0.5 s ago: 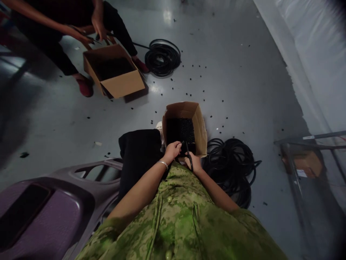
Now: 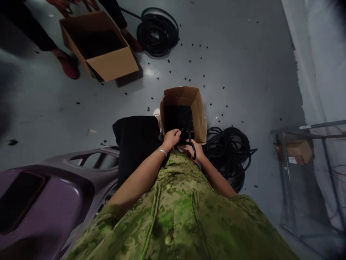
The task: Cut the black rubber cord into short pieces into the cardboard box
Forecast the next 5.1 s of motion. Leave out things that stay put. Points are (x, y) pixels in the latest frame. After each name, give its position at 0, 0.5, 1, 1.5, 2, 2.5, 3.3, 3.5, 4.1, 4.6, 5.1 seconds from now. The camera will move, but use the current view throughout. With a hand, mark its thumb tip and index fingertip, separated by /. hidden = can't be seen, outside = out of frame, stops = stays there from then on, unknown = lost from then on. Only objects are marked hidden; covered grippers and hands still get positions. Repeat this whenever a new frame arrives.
black-handled scissors: (191, 143) (192, 144) (200, 143) (195, 155) (194, 145) (193, 143) (188, 142) stops
right hand: (187, 145)/(186, 141) (189, 146)/(187, 141) (197, 143)/(195, 140) (191, 157)/(193, 153) (192, 147)/(192, 143) (189, 147)/(188, 143) (187, 148)/(184, 143) stops

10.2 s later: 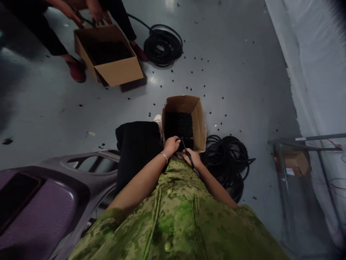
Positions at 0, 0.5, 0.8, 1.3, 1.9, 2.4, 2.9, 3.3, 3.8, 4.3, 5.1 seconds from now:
left hand: (179, 140)/(180, 139) (181, 143)/(182, 142) stops

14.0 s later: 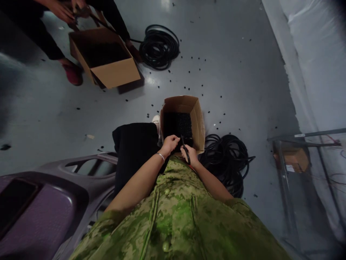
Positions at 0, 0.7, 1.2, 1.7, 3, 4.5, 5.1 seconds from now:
black rubber cord: (180, 139) (181, 139) (180, 138) (179, 136) (178, 128) (179, 135) (180, 135)
left hand: (180, 138)/(178, 141) (181, 139)/(180, 141) (180, 139)/(179, 141) (178, 137)/(178, 139) (176, 127)/(176, 131) (178, 136)/(180, 138) (178, 136)/(181, 137)

